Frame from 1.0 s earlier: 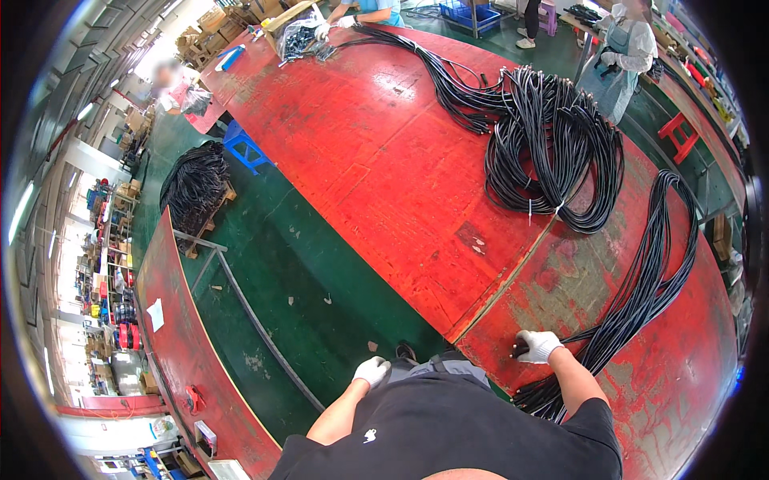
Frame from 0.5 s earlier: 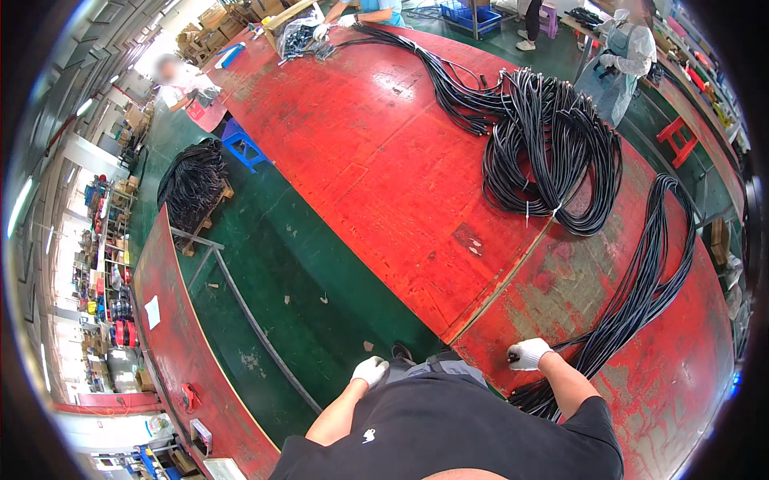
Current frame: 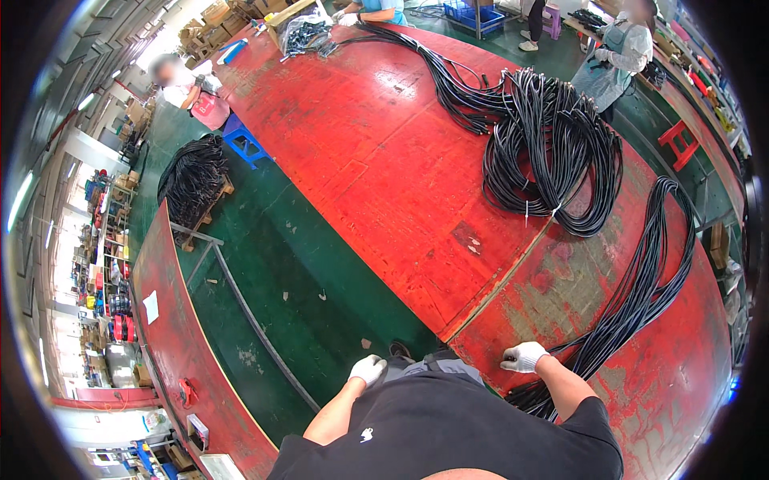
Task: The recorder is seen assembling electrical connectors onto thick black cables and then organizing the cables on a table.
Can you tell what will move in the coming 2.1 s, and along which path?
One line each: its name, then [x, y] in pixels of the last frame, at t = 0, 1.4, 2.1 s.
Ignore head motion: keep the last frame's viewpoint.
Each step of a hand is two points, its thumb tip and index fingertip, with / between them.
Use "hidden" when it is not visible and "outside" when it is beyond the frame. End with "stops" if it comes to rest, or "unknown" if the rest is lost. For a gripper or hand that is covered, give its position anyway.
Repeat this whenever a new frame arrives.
small black connector: [508, 359] [509, 355] [520, 335]
right hand: [501, 367]/[506, 361] [505, 363]/[505, 355] [515, 339]/[516, 331]

